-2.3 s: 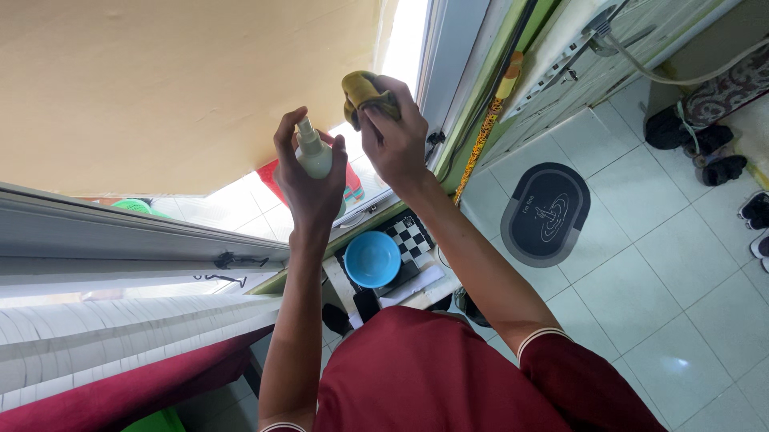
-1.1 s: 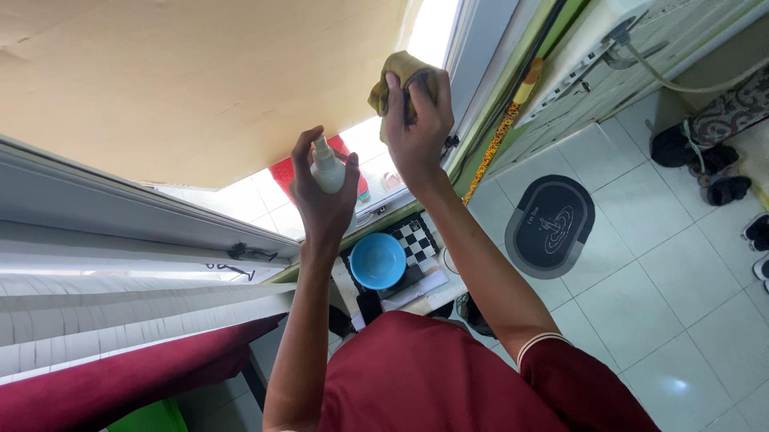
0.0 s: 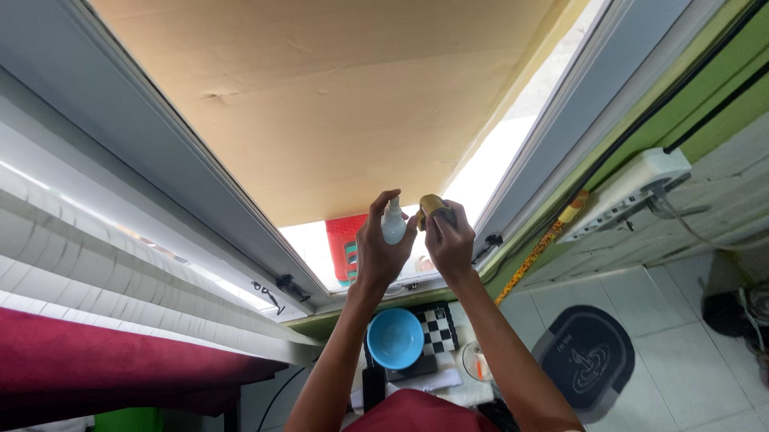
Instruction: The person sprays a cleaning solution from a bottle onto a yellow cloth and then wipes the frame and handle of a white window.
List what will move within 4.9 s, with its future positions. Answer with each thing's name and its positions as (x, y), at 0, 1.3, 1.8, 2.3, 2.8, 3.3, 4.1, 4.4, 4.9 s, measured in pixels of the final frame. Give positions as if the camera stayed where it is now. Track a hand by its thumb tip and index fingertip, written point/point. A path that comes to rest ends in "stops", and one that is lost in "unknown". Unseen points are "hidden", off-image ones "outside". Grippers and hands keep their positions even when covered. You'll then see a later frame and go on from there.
white spray bottle: (393, 226) (400, 245) (402, 259) (404, 262) (399, 261) (399, 260) (397, 263) (394, 265) (386, 270)
yellow cloth: (434, 211) (467, 220) (449, 223) (457, 218) (459, 194) (442, 216) (468, 209) (464, 216) (453, 200)
left hand: (416, 222)/(395, 191) (414, 240)/(398, 210) (417, 253)/(401, 227) (422, 256)/(401, 230) (419, 255)/(394, 230) (419, 254)/(393, 229) (415, 255)/(391, 230) (411, 255)/(387, 230) (405, 261)/(379, 238)
right hand: (426, 213)/(430, 208) (460, 215)/(465, 211) (432, 225)/(442, 225) (445, 219)/(453, 220) (441, 197)/(452, 199) (425, 227)/(430, 223) (451, 211)/(463, 202) (444, 220)/(463, 208) (435, 206)/(449, 199)

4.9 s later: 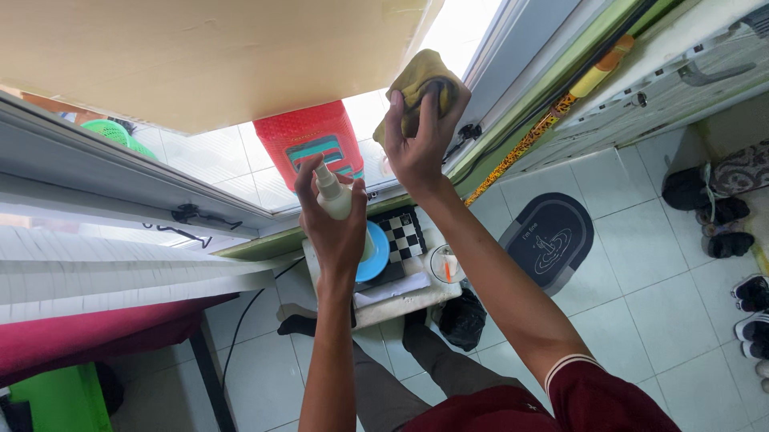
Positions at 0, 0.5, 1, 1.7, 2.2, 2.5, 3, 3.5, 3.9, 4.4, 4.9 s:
white spray bottle: (335, 199) (324, 202) (320, 203) (283, 184) (251, 173) (240, 171) (199, 193) (156, 248) (156, 251) (150, 243) (139, 230)
yellow cloth: (421, 89) (359, 110) (420, 100) (355, 102) (402, 108) (375, 93) (375, 103) (399, 97) (334, 95) (237, 133) (245, 135)
left hand: (361, 184)/(318, 156) (350, 183)/(299, 159) (345, 186)/(295, 157) (313, 163)/(253, 129) (284, 155)/(225, 112) (276, 155)/(218, 114) (234, 176)/(173, 147) (189, 221)/(108, 204) (191, 220)/(107, 204) (184, 211)/(101, 196) (174, 198)/(84, 179)
right hand: (396, 100)/(416, 86) (338, 136)/(332, 121) (406, 111)/(416, 104) (344, 121)/(346, 107) (391, 108)/(405, 102) (361, 99)/(375, 92) (359, 117)/(371, 115) (380, 96)/(397, 85) (319, 104)/(329, 100) (230, 164)/(217, 149) (233, 160)/(226, 149)

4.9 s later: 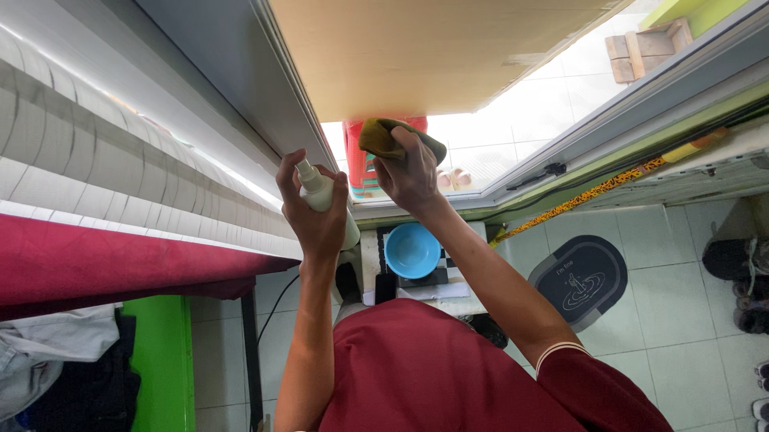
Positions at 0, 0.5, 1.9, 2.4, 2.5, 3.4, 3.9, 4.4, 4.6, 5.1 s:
white spray bottle: (318, 192) (336, 178) (348, 158) (334, 159) (334, 160) (316, 167) (319, 160) stops
yellow cloth: (393, 139) (439, 140) (495, 143) (454, 131) (439, 126) (443, 147) (422, 171) (482, 122) (446, 162) (480, 140)
left hand: (342, 175)/(301, 150) (361, 165)/(325, 134) (372, 147)/(341, 111) (358, 146)/(324, 113) (357, 146)/(324, 114) (340, 151)/(303, 122) (342, 147)/(305, 115) stops
right hand: (376, 155)/(377, 147) (421, 153)/(421, 146) (482, 148)/(488, 144) (442, 139)/(450, 133) (429, 137)/(438, 128) (425, 157)/(427, 148) (416, 173)/(421, 162) (473, 123)/(486, 105) (439, 157)/(448, 144) (467, 143)/(474, 134)

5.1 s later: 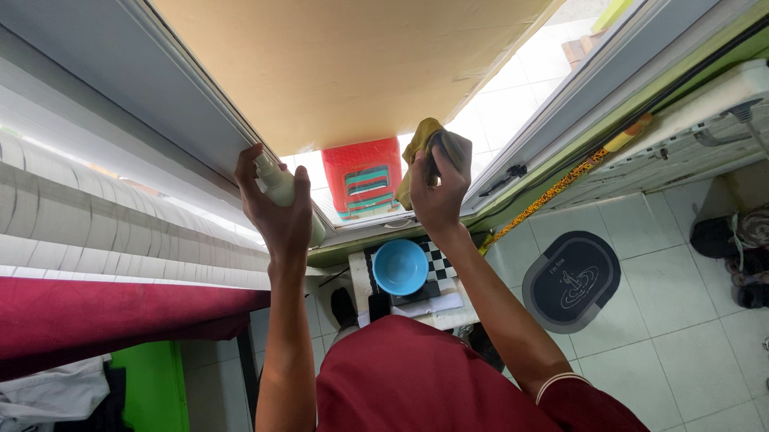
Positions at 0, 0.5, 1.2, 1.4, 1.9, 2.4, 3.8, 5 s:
white spray bottle: (279, 187) (281, 189) (281, 189) (281, 190) (285, 190) (288, 191) (332, 202) (294, 232)
yellow cloth: (431, 150) (425, 129) (362, 168) (382, 164) (460, 128) (486, 139) (422, 142) (335, 168)
left hand: (303, 172)/(259, 146) (305, 174)/(261, 145) (304, 174)/(259, 147) (304, 175)/(261, 147) (309, 176)/(265, 148) (312, 178)/(269, 148) (360, 197)/(328, 164) (320, 225)/(275, 191)
right hand: (420, 154)/(425, 145) (415, 135)/(423, 129) (349, 187)/(344, 176) (369, 180)/(366, 171) (443, 137)/(446, 137) (473, 140)/(501, 126) (402, 144)/(425, 131) (322, 179)/(319, 168)

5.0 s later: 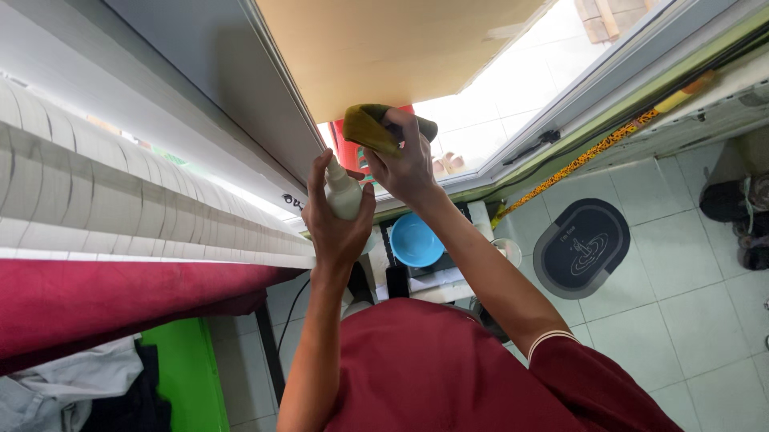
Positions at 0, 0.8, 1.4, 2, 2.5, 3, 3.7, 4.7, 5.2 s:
white spray bottle: (344, 196) (366, 258) (375, 256) (367, 244) (370, 245) (367, 236) (365, 233) (345, 197) (338, 185)
yellow cloth: (381, 128) (490, 103) (477, 113) (380, 134) (392, 147) (468, 107) (471, 107) (367, 131) (388, 144)
left hand: (369, 188)/(326, 151) (379, 232)/(346, 237) (386, 234)/(354, 232) (381, 222)/(335, 220) (390, 235)/(338, 225) (383, 216)/(348, 216) (380, 213)/(348, 216) (362, 178)/(325, 170) (355, 168)/(317, 155)
right hand: (366, 141)/(364, 129) (477, 113)/(477, 101) (464, 122)/(464, 111) (375, 146)/(372, 138) (385, 161)/(379, 152) (456, 116)/(455, 106) (463, 116)/(458, 107) (355, 145)/(354, 138) (375, 159)/(376, 152)

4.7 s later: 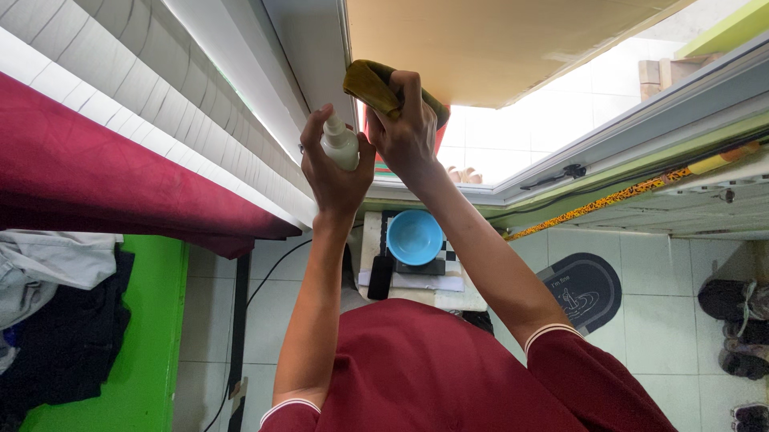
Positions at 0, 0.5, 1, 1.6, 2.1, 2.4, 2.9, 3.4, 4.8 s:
white spray bottle: (340, 146) (337, 132) (324, 117) (326, 109) (329, 110) (327, 111) (328, 118) (333, 118) (335, 125)
yellow cloth: (382, 89) (402, 115) (429, 95) (424, 135) (479, 122) (426, 110) (387, 135) (408, 123) (390, 143)
left hand: (363, 135)/(327, 109) (360, 124)/(324, 93) (350, 107)/(305, 80) (352, 102)/(310, 70) (353, 106)/(321, 65) (352, 108)/(318, 66) (353, 112)/(319, 71) (355, 112)/(323, 70) (359, 118)/(325, 80)
right hand: (367, 100)/(367, 90) (385, 126)/(387, 118) (421, 102)/(418, 89) (412, 144)/(412, 135) (476, 116)/(477, 117) (417, 114)/(418, 104) (372, 143)/(373, 135) (396, 129)/(393, 119) (375, 148)/(377, 138)

